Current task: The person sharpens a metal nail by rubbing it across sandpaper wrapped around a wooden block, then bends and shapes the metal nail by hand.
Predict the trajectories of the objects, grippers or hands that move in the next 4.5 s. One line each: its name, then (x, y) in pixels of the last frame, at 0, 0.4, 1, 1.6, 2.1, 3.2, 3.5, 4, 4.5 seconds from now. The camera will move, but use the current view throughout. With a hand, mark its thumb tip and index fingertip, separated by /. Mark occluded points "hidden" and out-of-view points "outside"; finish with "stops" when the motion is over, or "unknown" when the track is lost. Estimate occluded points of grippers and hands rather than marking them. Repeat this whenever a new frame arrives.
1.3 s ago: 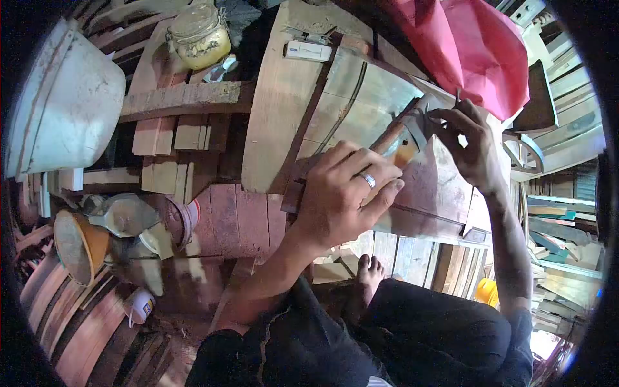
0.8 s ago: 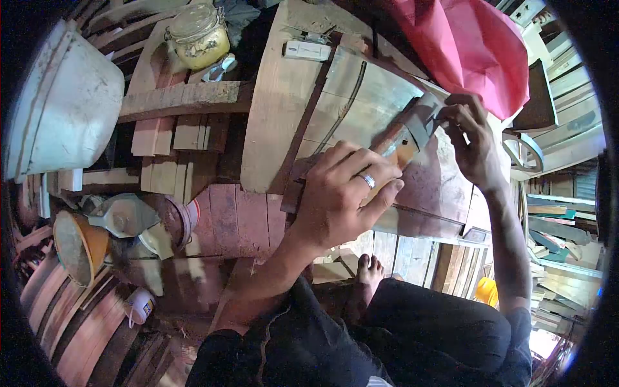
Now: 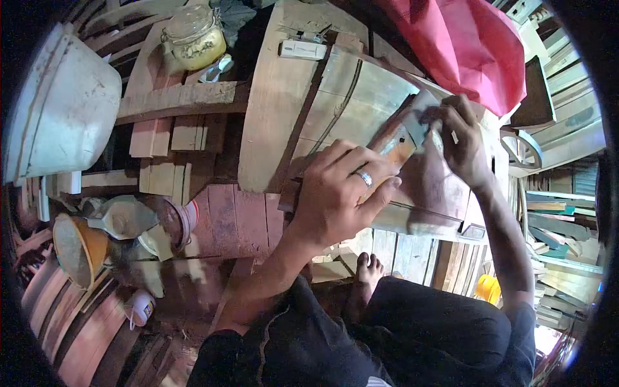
wooden block wrapped with sandpaper: (397, 141) (394, 140) (395, 141) (397, 144) (393, 166) (438, 120) (433, 132) (390, 139) (381, 144)
bent metal nail: (427, 122) (427, 121) (433, 115) (428, 119) (383, 154) (371, 148) (367, 147) (375, 164) (368, 157)
left hand: (392, 182)/(393, 173) (392, 181)/(388, 173) (391, 181)/(391, 172) (388, 182)/(390, 171) (375, 170)/(374, 150) (361, 156)/(354, 147) (359, 155)/(348, 142) (377, 171)/(365, 164) (367, 168)/(360, 161)
right hand: (431, 126)/(429, 113) (434, 124)/(430, 112) (439, 125)/(439, 109) (440, 124)/(436, 114) (404, 151)/(405, 106) (457, 139)/(450, 101) (438, 173)/(451, 95) (401, 181)/(407, 119) (400, 187)/(392, 131)

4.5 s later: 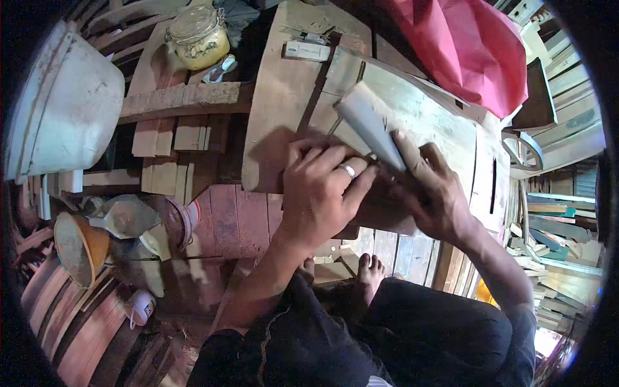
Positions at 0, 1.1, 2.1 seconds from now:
wooden block wrapped with sandpaper: (384, 145) (374, 143) (399, 138)
bent metal nail: (371, 159) (364, 161) (377, 173)
left hand: (370, 169)/(364, 162) (367, 173)/(361, 167) (368, 190)/(364, 175)
right hand: (402, 189)/(395, 132) (396, 187)/(385, 134) (404, 178)/(423, 114)

